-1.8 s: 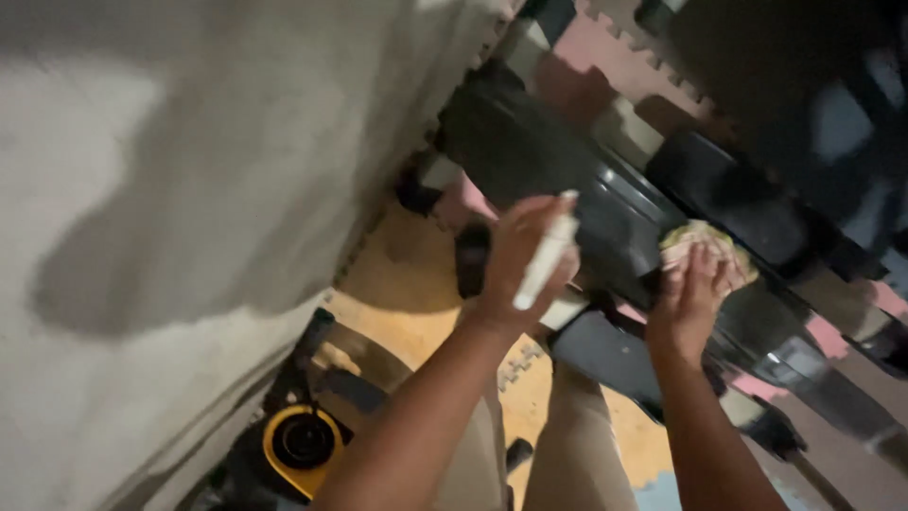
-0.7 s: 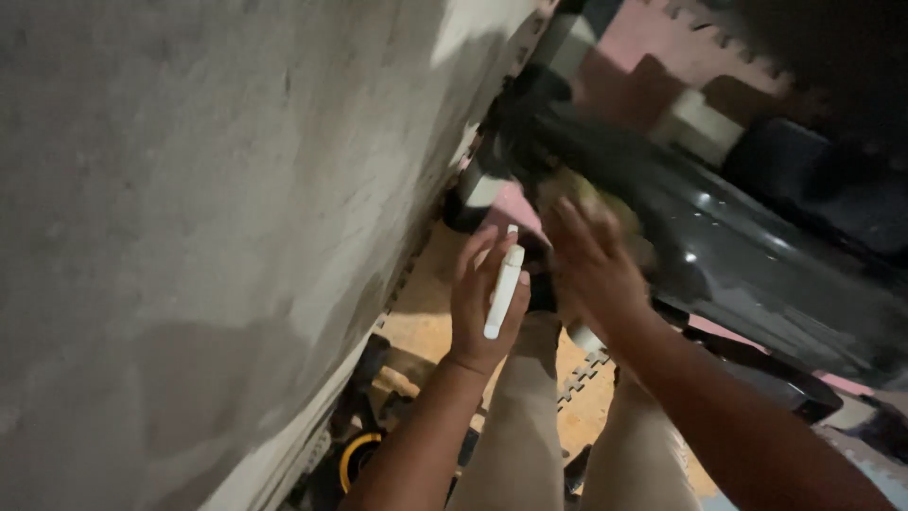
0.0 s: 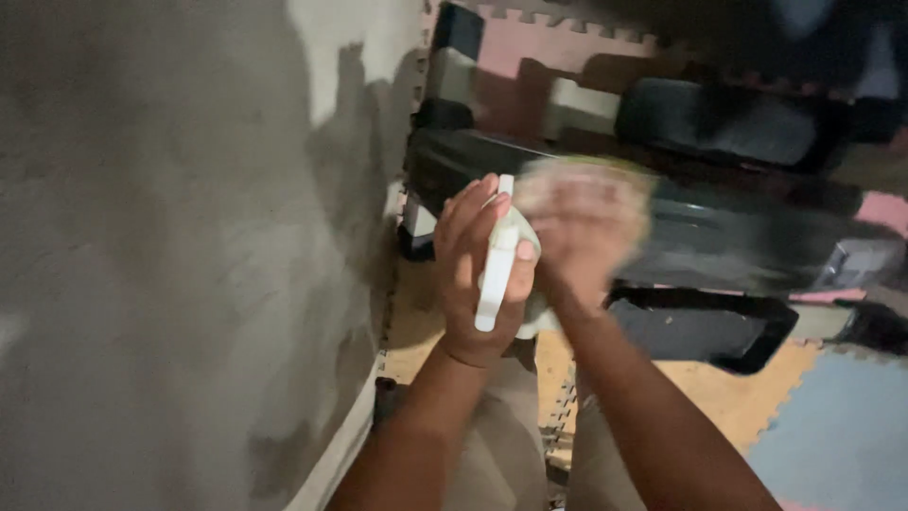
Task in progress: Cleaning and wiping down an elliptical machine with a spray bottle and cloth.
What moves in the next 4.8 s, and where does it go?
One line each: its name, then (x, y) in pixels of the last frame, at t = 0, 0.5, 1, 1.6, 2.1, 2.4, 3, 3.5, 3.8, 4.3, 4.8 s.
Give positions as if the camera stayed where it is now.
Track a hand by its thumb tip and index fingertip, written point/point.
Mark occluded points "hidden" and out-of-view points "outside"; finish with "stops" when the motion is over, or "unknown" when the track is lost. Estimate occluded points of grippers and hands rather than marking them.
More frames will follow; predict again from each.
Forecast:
white trigger spray bottle: (501, 258) (724, 265) (791, 255) (765, 268) (771, 264) (794, 273) (792, 270) (800, 267) (887, 266) (898, 279) (904, 276)
red-checked cloth with green edge: (589, 199) (798, 236) (766, 202) (715, 194) (853, 251) (710, 286) (826, 256) (820, 241) (890, 233) (883, 242) (894, 253)
left hand: (526, 242)/(505, 198) (741, 253)/(768, 212) (799, 257)/(821, 213) (791, 262)/(772, 241) (797, 263)/(779, 241) (815, 272)/(801, 246) (814, 275)/(801, 250) (807, 260)/(822, 247) (892, 273)/(906, 252) (899, 284)/outside (900, 284)/outside
right hand: (555, 218)/(569, 185) (758, 253)/(792, 226) (748, 230)/(735, 205) (708, 204)/(693, 194) (781, 262)/(823, 235) (700, 292)/(715, 272) (786, 253)/(807, 251) (767, 268)/(791, 234) (853, 239)/(880, 226) (865, 250)/(885, 242) (862, 265)/(892, 254)

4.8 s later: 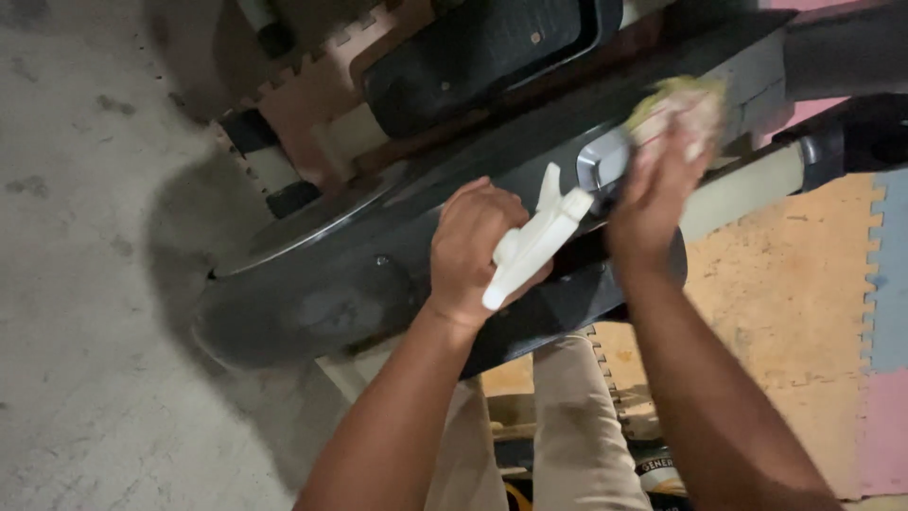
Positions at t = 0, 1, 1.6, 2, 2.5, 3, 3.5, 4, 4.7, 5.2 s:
white trigger spray bottle: (528, 244) (276, 371) (150, 419) (175, 401) (160, 405) (168, 405) (174, 406) (176, 418) (393, 438) (546, 390)
red-checked cloth with green edge: (677, 119) (482, 313) (412, 349) (376, 350) (358, 379) (375, 373) (452, 347) (551, 301) (612, 259) (680, 283)
left hand: (545, 247)/(525, 221) (296, 348)/(281, 339) (148, 414)/(145, 385) (177, 389)/(171, 371) (162, 394)/(155, 386) (167, 395)/(166, 381) (168, 399)/(164, 380) (169, 414)/(169, 388) (403, 439)/(396, 430) (562, 418)/(563, 397)
right hand: (647, 157)/(676, 120) (484, 325)/(476, 303) (401, 384)/(397, 348) (370, 378)/(359, 346) (355, 416)/(342, 388) (397, 406)/(367, 388) (453, 373)/(450, 341) (523, 322)/(539, 305) (587, 285)/(612, 260) (669, 312)/(681, 289)

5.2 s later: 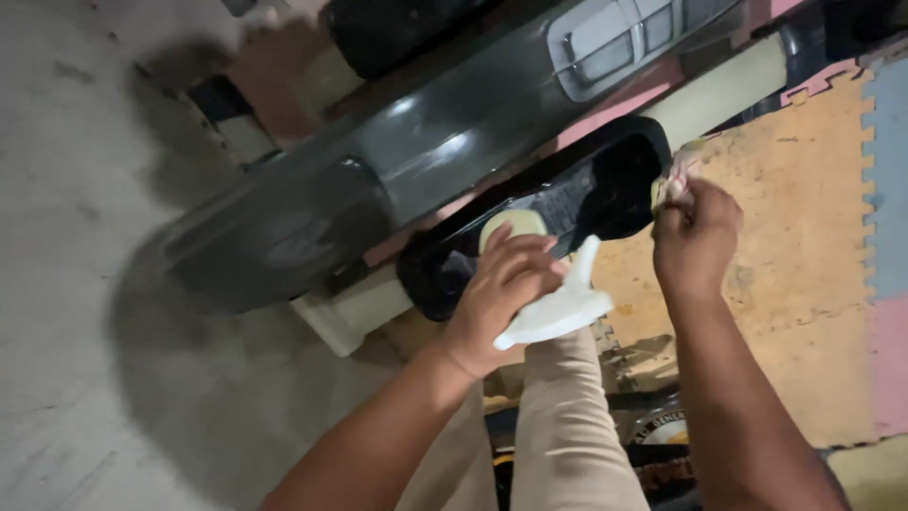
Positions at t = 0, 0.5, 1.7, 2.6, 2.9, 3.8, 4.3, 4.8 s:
white trigger spray bottle: (539, 281) (649, 226) (634, 215) (663, 223) (753, 273) outside outside (893, 110)
red-checked cloth with green edge: (678, 179) (743, 137) (727, 90) (729, 206) (779, 248) outside outside outside
left hand: (560, 311)/(559, 285) (663, 245)/(681, 232) (630, 212)/(635, 205) (673, 249)/(680, 211) (802, 314)/(780, 264) unknown
right hand: (669, 213)/(680, 185) (740, 153)/(744, 136) (713, 132)/(730, 90) (740, 219)/(733, 195) (788, 266)/(788, 225) unknown

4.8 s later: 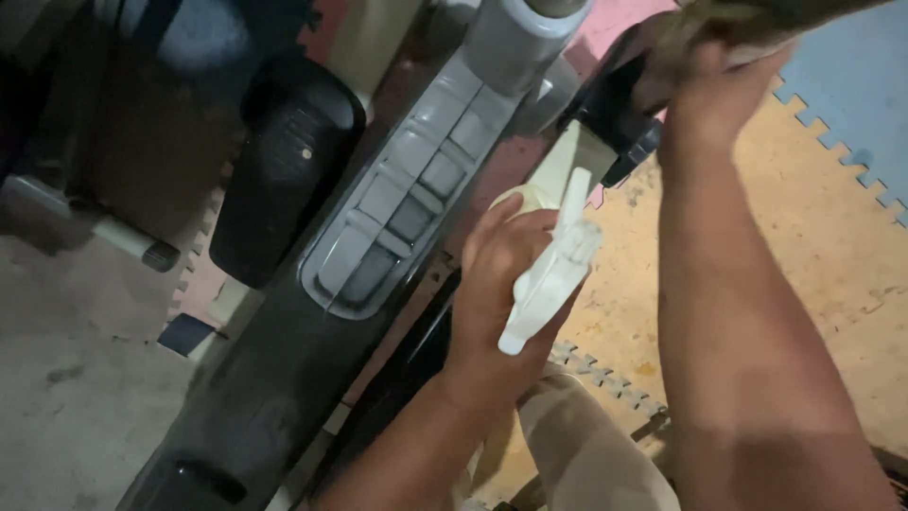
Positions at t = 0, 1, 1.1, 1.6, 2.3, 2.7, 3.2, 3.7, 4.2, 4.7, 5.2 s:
white trigger spray bottle: (546, 263) outside outside outside outside outside outside outside outside outside outside
red-checked cloth with green edge: (702, 43) (476, 222) (373, 244) (234, 350) outside outside outside (130, 494) (159, 457) (323, 234) (136, 451)
left hand: (578, 271)/(572, 235) outside outside outside outside outside outside outside outside outside outside
right hand: (705, 45)/(776, 9) (465, 269)/(469, 209) (395, 298)/(369, 254) (237, 377)/(231, 340) outside outside outside outside/(139, 467) (134, 455)/(151, 437) (297, 241)/(311, 204) (121, 470)/(158, 435)

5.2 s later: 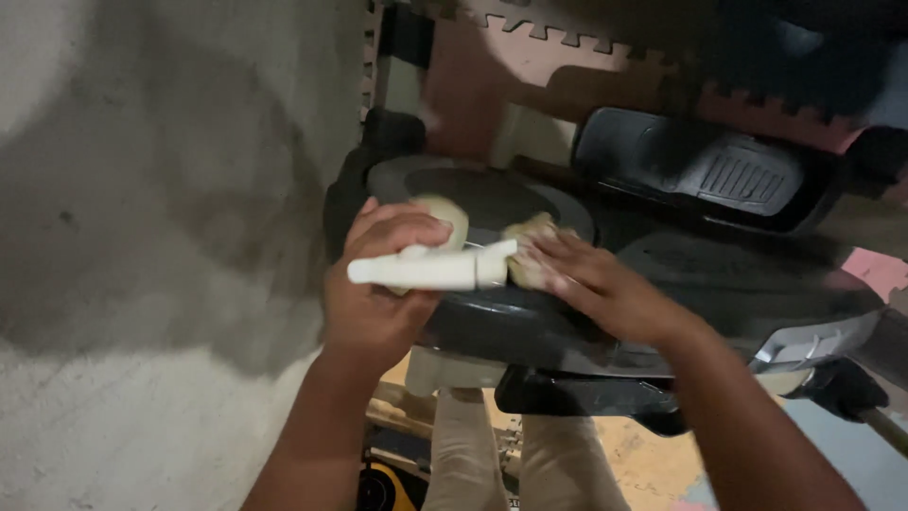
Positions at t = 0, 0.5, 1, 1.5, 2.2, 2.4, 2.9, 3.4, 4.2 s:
white trigger spray bottle: (431, 253) (422, 181) (374, 202) (371, 191) (373, 184) (376, 185) (383, 185) (498, 199) (638, 233)
red-checked cloth with green edge: (533, 250) (591, 224) (535, 226) (450, 195) (436, 183) (505, 228) (567, 238) (749, 247) (792, 272)
left hand: (450, 263)/(443, 232) (427, 204)/(420, 177) (401, 224)/(405, 210) (393, 217)/(399, 198) (402, 214)/(407, 192) (398, 220)/(408, 197) (404, 215)/(410, 199) (502, 229)/(519, 215) (642, 262)/(667, 239)
right hand: (556, 276)/(539, 250) (596, 212)/(602, 217) (550, 240)/(532, 223) (459, 212)/(455, 193) (439, 205)/(428, 193) (500, 244)/(478, 233) (586, 258)/(586, 249) (658, 263)/(647, 255) (791, 273)/(805, 270)

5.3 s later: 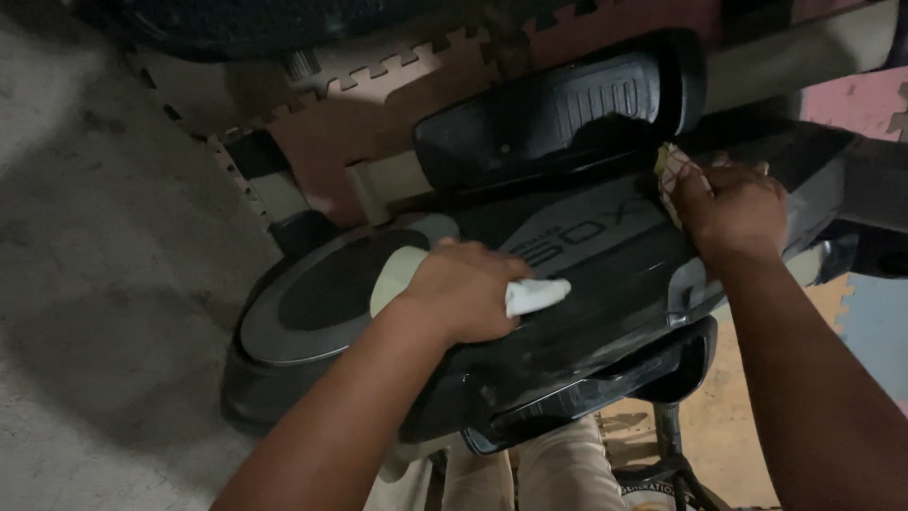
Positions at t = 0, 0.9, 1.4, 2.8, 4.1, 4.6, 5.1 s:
white trigger spray bottle: (454, 290) (419, 299) (421, 292) (410, 284) stops
red-checked cloth with green edge: (681, 179) (532, 285) (537, 214) (603, 139) (666, 62) (443, 114) (644, 140)
left hand: (507, 317)/(527, 279) (439, 305)/(465, 261) (442, 298)/(463, 251) (443, 290)/(452, 248) (452, 288)/(459, 245) (453, 278)/(452, 238) (454, 287)/(457, 245)
right hand: (688, 174)/(704, 179) (520, 297)/(510, 264) (509, 238)/(504, 220) (535, 156)/(561, 129) (516, 201)/(494, 183) (466, 188)/(452, 178) (566, 198)/(555, 188)

